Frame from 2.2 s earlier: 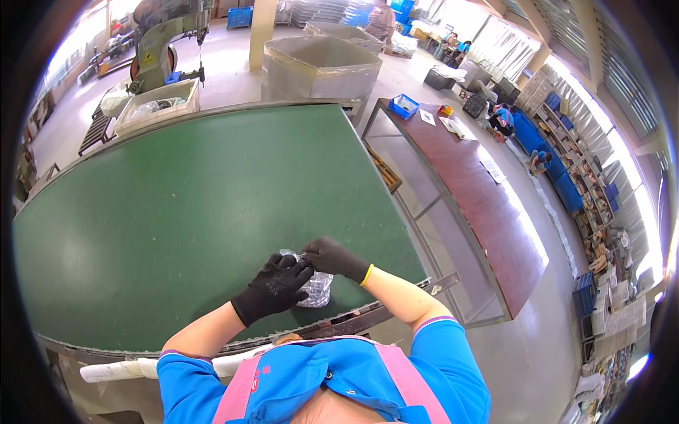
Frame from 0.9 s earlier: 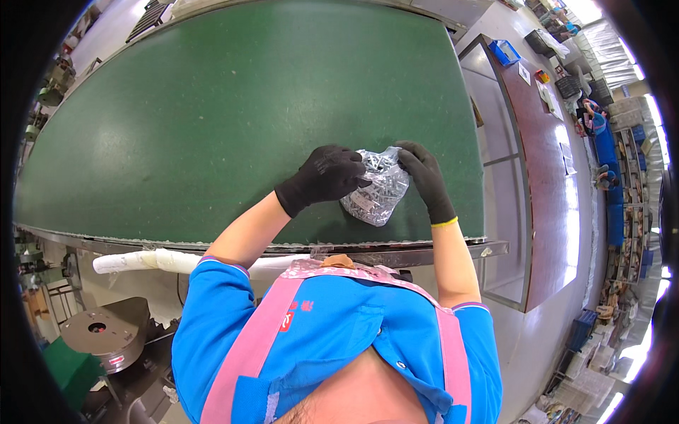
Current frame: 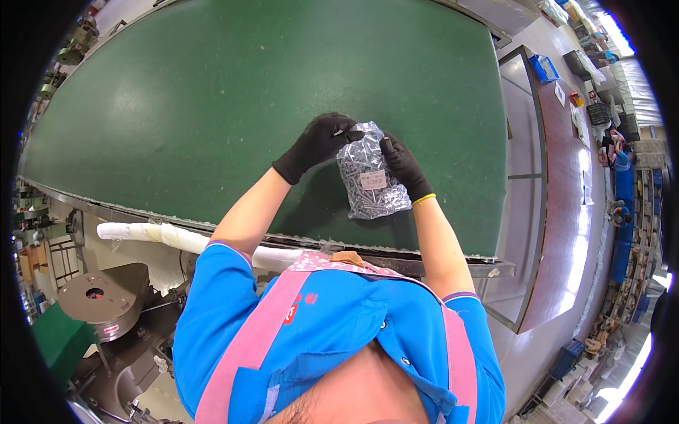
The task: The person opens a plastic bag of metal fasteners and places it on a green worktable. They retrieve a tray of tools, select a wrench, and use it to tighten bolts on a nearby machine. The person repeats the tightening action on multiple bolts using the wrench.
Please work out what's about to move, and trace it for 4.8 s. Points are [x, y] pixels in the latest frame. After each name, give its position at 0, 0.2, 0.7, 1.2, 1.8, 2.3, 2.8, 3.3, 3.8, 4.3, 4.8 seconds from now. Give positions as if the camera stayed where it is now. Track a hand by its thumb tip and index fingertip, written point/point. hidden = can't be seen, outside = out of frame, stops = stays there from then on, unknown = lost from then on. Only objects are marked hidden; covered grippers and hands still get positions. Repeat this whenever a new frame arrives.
clear plastic bag of metal fasteners: [370, 175] [365, 178] [368, 196] [372, 199] [379, 198] [384, 208] [379, 206] [373, 205] [359, 198] [350, 190] [352, 230]
left hand: [359, 137]/[357, 130] [354, 153]/[351, 147] [348, 183]/[352, 176] [345, 193]/[345, 179] [359, 188]/[356, 159] [376, 199]/[361, 168] [374, 194]/[354, 158] [368, 188]/[352, 154] [358, 171]/[351, 144] [336, 137]/[343, 128] [354, 183]/[354, 171]
right hand: [382, 141]/[372, 135] [374, 142]/[371, 137] [352, 162]/[353, 157] [354, 172]/[353, 164] [359, 172]/[358, 161] [361, 186]/[360, 171] [357, 172]/[356, 158] [356, 165]/[353, 157] [348, 151]/[350, 142] [332, 139]/[334, 132] [346, 175]/[340, 167]

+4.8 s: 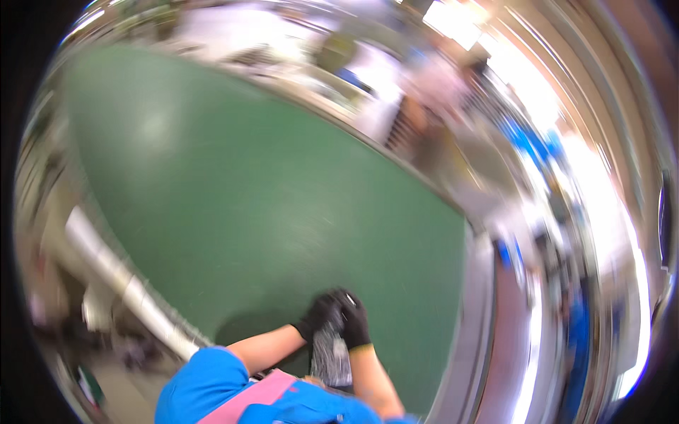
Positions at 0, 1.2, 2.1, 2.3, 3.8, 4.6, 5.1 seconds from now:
clear plastic bag of metal fasteners: [332, 350] [364, 310] [369, 297] [368, 299] [388, 347] [388, 347] hidden
handful of metal fasteners: hidden hidden [378, 251] [385, 248] [425, 336] [263, 409] hidden
left hand: [347, 306]/[349, 297] [382, 263]/[380, 260] [368, 239]/[369, 239] [363, 241]/[368, 243] [280, 375]/[272, 364] outside outside
right hand: [344, 297]/[339, 289] [369, 260]/[364, 254] [374, 250]/[376, 247] [381, 245]/[382, 243] [440, 328]/[437, 324] [270, 409]/[262, 404] unknown

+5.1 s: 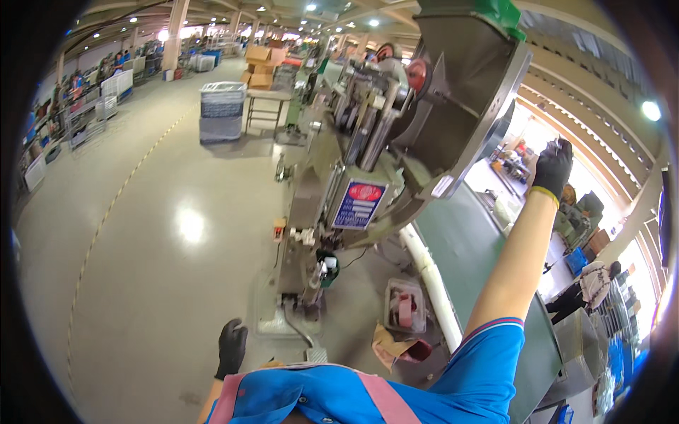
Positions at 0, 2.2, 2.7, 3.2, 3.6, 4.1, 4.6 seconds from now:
left hand: [245, 330]/[239, 323] [171, 237]/[173, 238] [174, 227]/[174, 230] [176, 221]/[176, 224] [232, 127]/[232, 131] [229, 164]/[224, 166] [293, 120]/[292, 123]

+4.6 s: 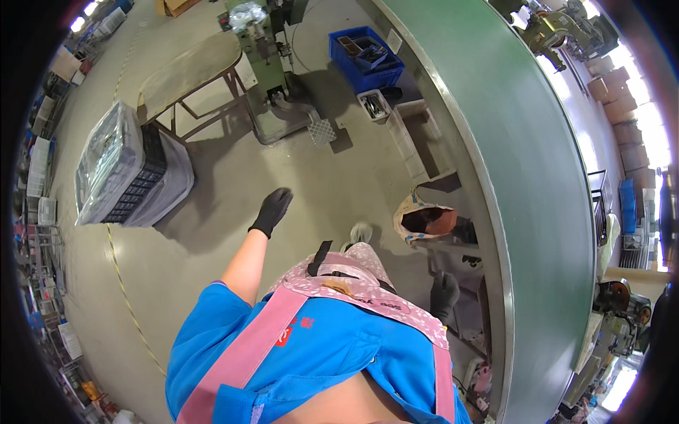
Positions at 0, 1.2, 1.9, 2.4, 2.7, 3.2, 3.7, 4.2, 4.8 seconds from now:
white plastic tool tray: [373, 105] [373, 105] [380, 118] [356, 119] [357, 109] [412, 183] [404, 354] outside outside
yellow-handled pliers: hidden hidden hidden hidden [349, 127] [409, 178] [404, 346] [347, 421] outside
left hand: [290, 196]/[289, 197] [330, 169]/[330, 169] [310, 167]/[308, 162] [317, 168]/[316, 169] [316, 158]/[317, 158] [382, 140]/[383, 156] [414, 316]/[417, 320] [369, 415]/[370, 414] outside
right hand: [440, 272]/[440, 281] [378, 137]/[383, 144] [381, 145]/[383, 138] [366, 145]/[366, 149] [369, 147]/[367, 148] [395, 217]/[398, 218] [359, 355]/[362, 354] [315, 410]/[316, 412] outside

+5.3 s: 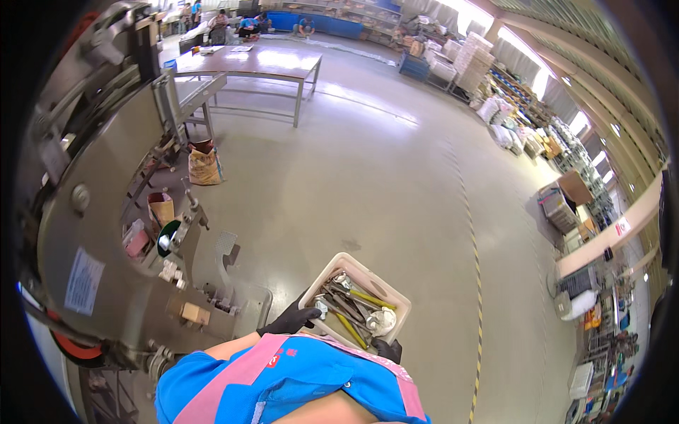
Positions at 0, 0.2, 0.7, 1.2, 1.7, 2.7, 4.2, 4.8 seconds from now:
white plastic tool tray: [354, 305] [346, 261] [295, 193] [267, 159] [220, 154] [184, 122] [185, 107] [185, 107]
yellow-handled pliers: [350, 305] [341, 262] [292, 200] [266, 166] [217, 159] [184, 128] [185, 114] [185, 114]
left hand: [318, 312]/[315, 291] [314, 274]/[309, 261] [275, 220]/[279, 221] [257, 188]/[254, 191] [214, 183]/[215, 185] [173, 130]/[173, 130] [180, 125]/[183, 124] [181, 125]/[182, 122]
right hand: [374, 340]/[377, 333] [373, 291]/[372, 285] [331, 205]/[329, 205] [297, 161]/[295, 163] [247, 144]/[246, 147] [204, 133]/[209, 133] [216, 102]/[215, 102] [216, 103]/[215, 103]

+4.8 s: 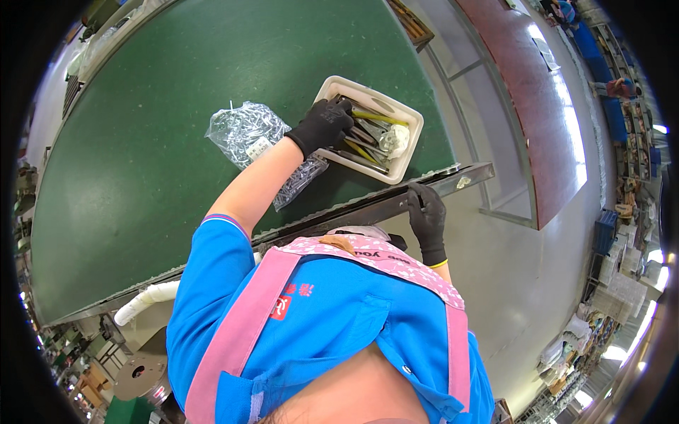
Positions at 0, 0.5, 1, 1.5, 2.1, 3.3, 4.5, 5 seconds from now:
white plastic tool tray: [367, 129] [367, 129] [367, 129] [367, 129] [369, 135] [377, 140] [348, 140] [348, 140]
yellow-handled pliers: [362, 126] [362, 126] [355, 125] [357, 134] [365, 152] [368, 162] stops
silver steel wrench: [360, 139] [354, 145] [354, 165] stops
left hand: [341, 133]/[346, 128] [337, 144]/[345, 138] [339, 117]/[342, 117] [339, 124]/[345, 124] [360, 113]/[364, 109] [336, 142]/[338, 139] [310, 160]/[312, 158] [332, 170]/[335, 160]
right hand: [412, 194]/[413, 187] [405, 193]/[405, 185] [400, 193]/[400, 185] [414, 180]/[418, 164] [402, 151]/[400, 137] [378, 126]/[381, 123] [340, 121]/[351, 117] [351, 140]/[354, 130]

